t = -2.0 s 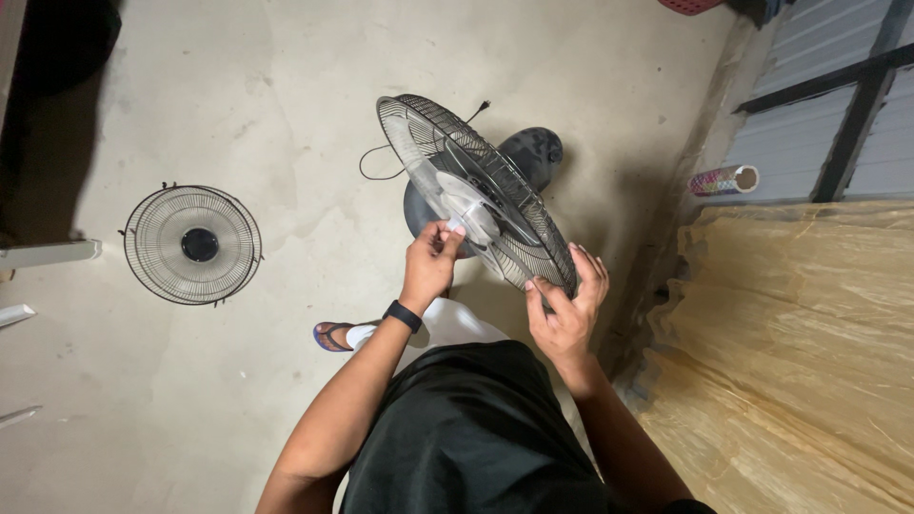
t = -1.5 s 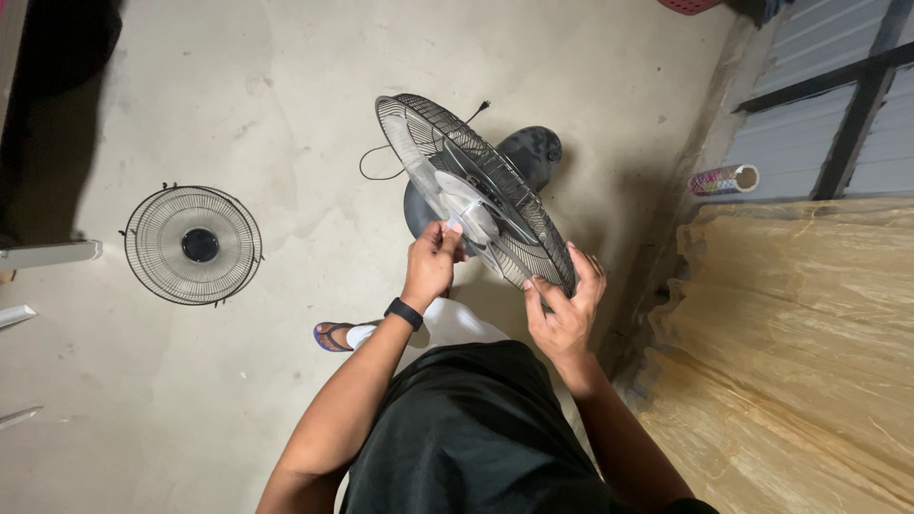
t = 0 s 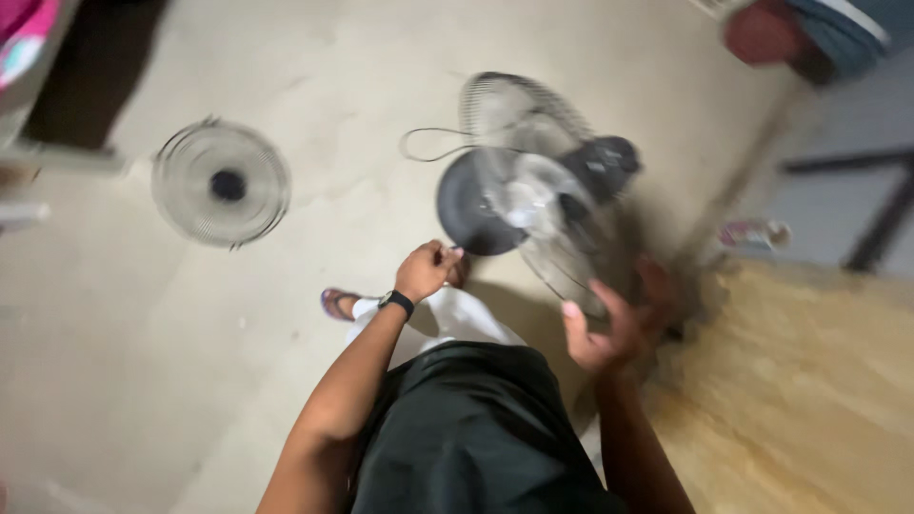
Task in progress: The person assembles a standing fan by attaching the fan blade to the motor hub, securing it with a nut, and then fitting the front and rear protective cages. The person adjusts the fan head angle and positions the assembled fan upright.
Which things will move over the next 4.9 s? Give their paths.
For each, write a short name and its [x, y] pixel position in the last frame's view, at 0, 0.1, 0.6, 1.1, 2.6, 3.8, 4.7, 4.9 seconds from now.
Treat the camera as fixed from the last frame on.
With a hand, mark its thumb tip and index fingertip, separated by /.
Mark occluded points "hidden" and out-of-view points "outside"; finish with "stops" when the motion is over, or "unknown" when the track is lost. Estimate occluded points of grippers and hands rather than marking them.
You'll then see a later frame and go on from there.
round wire front fan cage: [224, 184] [224, 184] [224, 184] [224, 184] hidden [178, 239] [159, 391] [165, 397]
left hand: [454, 251]/[442, 260] [428, 262]/[415, 270] [283, 373]/[282, 384] [266, 344]/[265, 354] [292, 201]/[291, 203] [140, 244]/[144, 240] [20, 374]/[27, 365] [25, 348]/[30, 340]
right hand: [572, 299]/[596, 283] [565, 304]/[590, 286] [382, 342]/[390, 314] [310, 342]/[321, 324] [331, 256]/[340, 254] [316, 313]/[326, 301] [302, 370]/[299, 352] [311, 418]/[307, 413]

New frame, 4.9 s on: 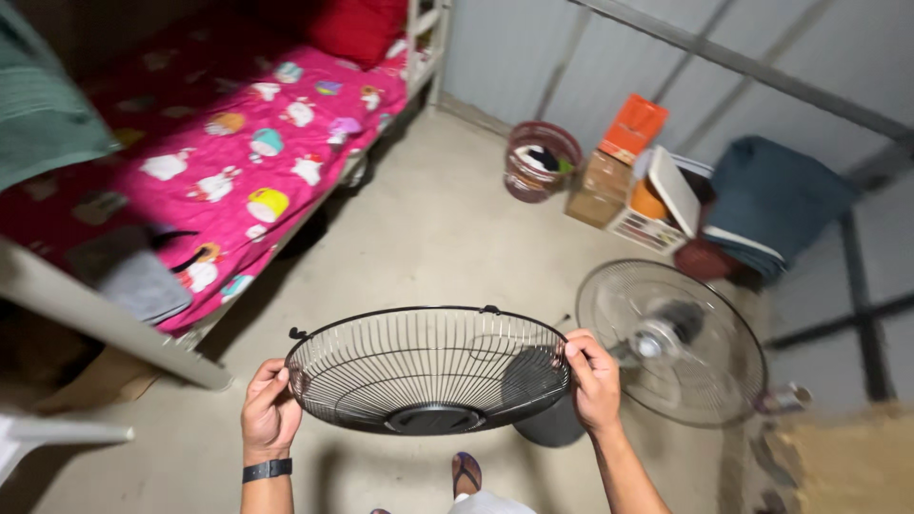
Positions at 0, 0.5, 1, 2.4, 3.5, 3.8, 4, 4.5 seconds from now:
black standing fan: [650, 347] [650, 347] [650, 347] [650, 347] [650, 347] [650, 347] [650, 347] [627, 314]
round wire front fan cage: [430, 374] [487, 388] [578, 415] [613, 351] [617, 324] stops
left hand: [281, 373]/[289, 365] [344, 308]/[345, 298] [555, 394]/[557, 384] [565, 267]/[558, 255] [579, 251]/[572, 238] stops
right hand: [569, 348]/[558, 355] [601, 418]/[610, 417] [658, 457]/[671, 457] [715, 414]/[713, 415] [712, 391]/[712, 393] stops

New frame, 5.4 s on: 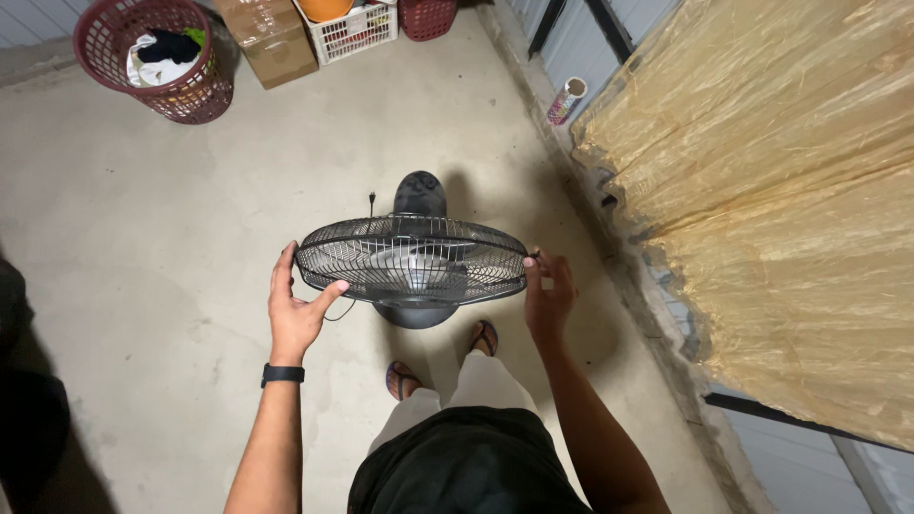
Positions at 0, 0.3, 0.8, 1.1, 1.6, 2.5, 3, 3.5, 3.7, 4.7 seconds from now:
black standing fan: [416, 250] [415, 251] [415, 252] [415, 251] [429, 251] [432, 253] stops
round wire front fan cage: [411, 273] [412, 275] [412, 278] [409, 276] [422, 277] [425, 279] [426, 279] stops
right hand: [530, 261]/[536, 250] [530, 261]/[534, 249] [531, 264]/[529, 250] [531, 260]/[529, 254] [512, 293]/[542, 255] [509, 297]/[542, 257] [508, 297]/[540, 262] [512, 301]/[545, 261] [511, 306]/[545, 266] [497, 312]/[510, 282]

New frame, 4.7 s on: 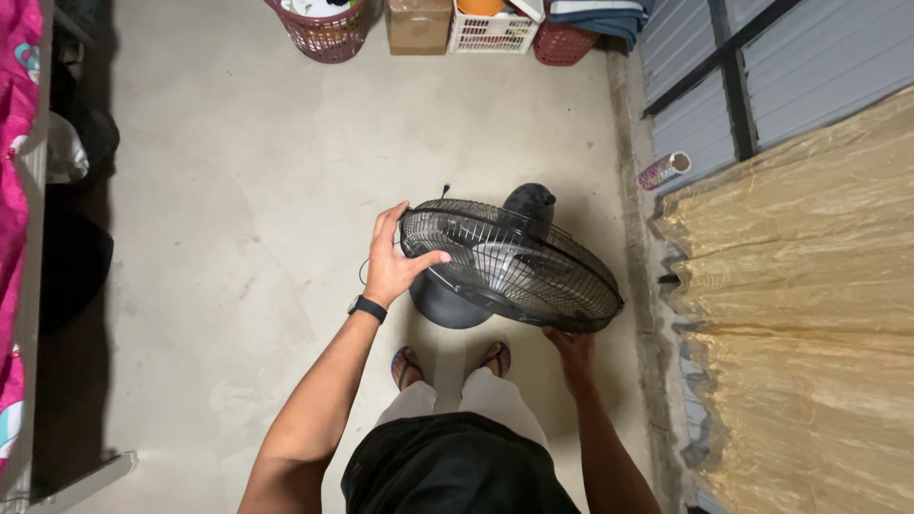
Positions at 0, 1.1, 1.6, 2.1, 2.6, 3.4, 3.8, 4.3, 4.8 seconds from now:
black standing fan: [506, 257] [507, 252] [515, 256] [512, 251] [518, 250] [523, 247] [522, 247] [507, 238] [485, 248]
round wire front fan cage: [506, 276] [485, 267] [482, 271] [478, 271] [485, 274] [493, 271] [490, 271] [481, 258] [481, 269]
left hand: [447, 259]/[406, 202] [456, 272]/[410, 194] [582, 337]/[619, 265] [570, 322]/[597, 271] [569, 322]/[589, 274] [577, 310]/[597, 278] [576, 319]/[601, 277] [598, 245]/[580, 198] [361, 256]/[375, 259]
right hand: [546, 330]/[567, 308] [558, 334]/[572, 313] [547, 330]/[550, 329] [549, 330]/[550, 328] [556, 336]/[557, 331] [560, 335]/[562, 328] [559, 334]/[561, 324] [555, 331]/[556, 325] [569, 340]/[565, 338]

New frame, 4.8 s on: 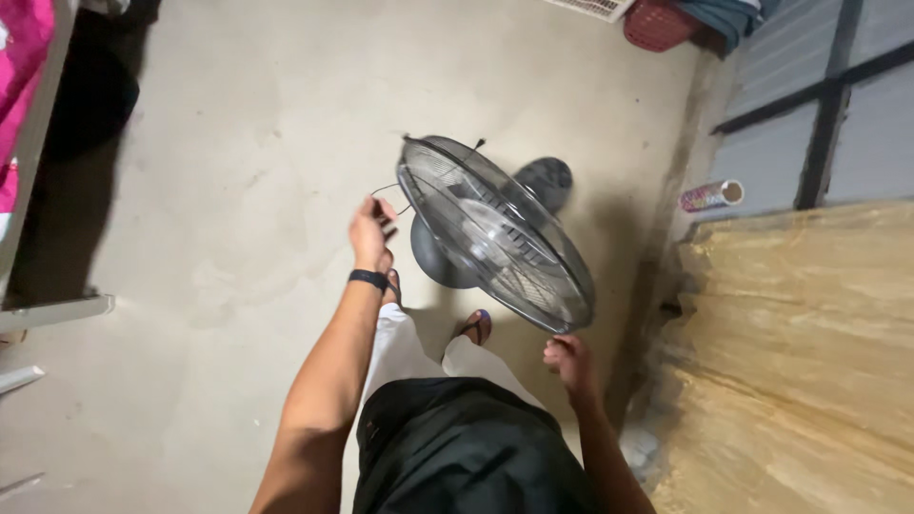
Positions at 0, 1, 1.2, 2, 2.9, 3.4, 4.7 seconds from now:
black standing fan: [497, 226] [526, 233] [529, 234] [534, 235] [534, 231] [527, 217] [507, 241]
round wire front fan cage: [486, 246] [521, 259] [523, 259] [529, 259] [524, 257] [525, 239] [499, 240]
left hand: [367, 197]/[381, 204] [435, 194]/[442, 199] [438, 193]/[442, 197] [443, 192]/[449, 192] [438, 186]/[447, 189] [426, 124]/[425, 117] [532, 274]/[556, 178]
right hand: [554, 342]/[551, 338] [552, 320]/[570, 303] [555, 319]/[579, 301] [557, 317]/[578, 301] [555, 312]/[580, 297] [554, 311]/[597, 295] [531, 457]/[535, 456]

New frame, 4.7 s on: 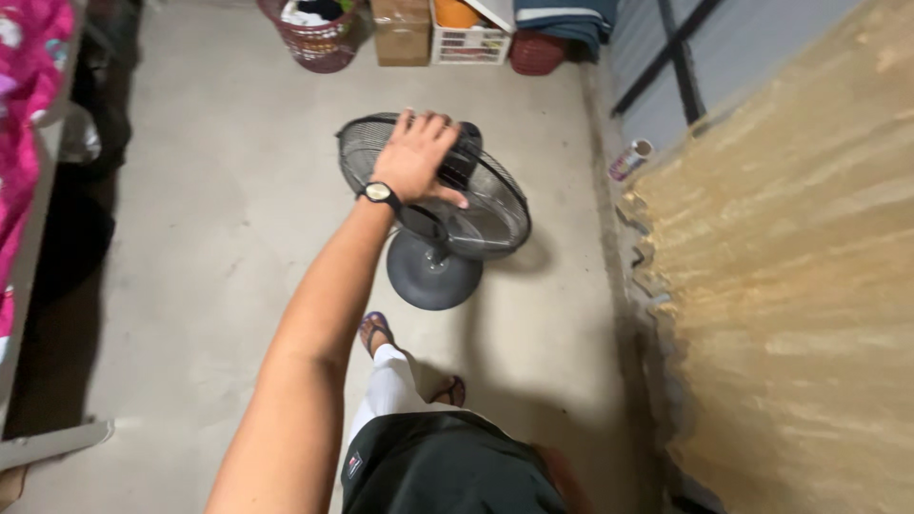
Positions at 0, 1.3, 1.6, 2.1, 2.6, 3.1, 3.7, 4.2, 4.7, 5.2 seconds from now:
black standing fan: [438, 200] [465, 192] stops
round wire front fan cage: [431, 197] [464, 183] stops
left hand: [462, 209]/[457, 125] [276, 489]/[247, 510] [264, 482]/outside [308, 392]/[301, 406] [276, 447]/[264, 465] [287, 422]/[280, 438] [284, 429]/[270, 450] [289, 423]/[276, 441] [291, 399]/[281, 417] [357, 218]/[343, 208]
right hand: [525, 434]/[531, 438] [478, 423]/[487, 430] [464, 442]/[474, 451] [460, 451]/[469, 461] [465, 470]/[471, 478] [460, 463]/[461, 464] [467, 468]/[469, 469] [468, 453]/[470, 451] [474, 409]/[474, 408] [504, 315]/[501, 317]

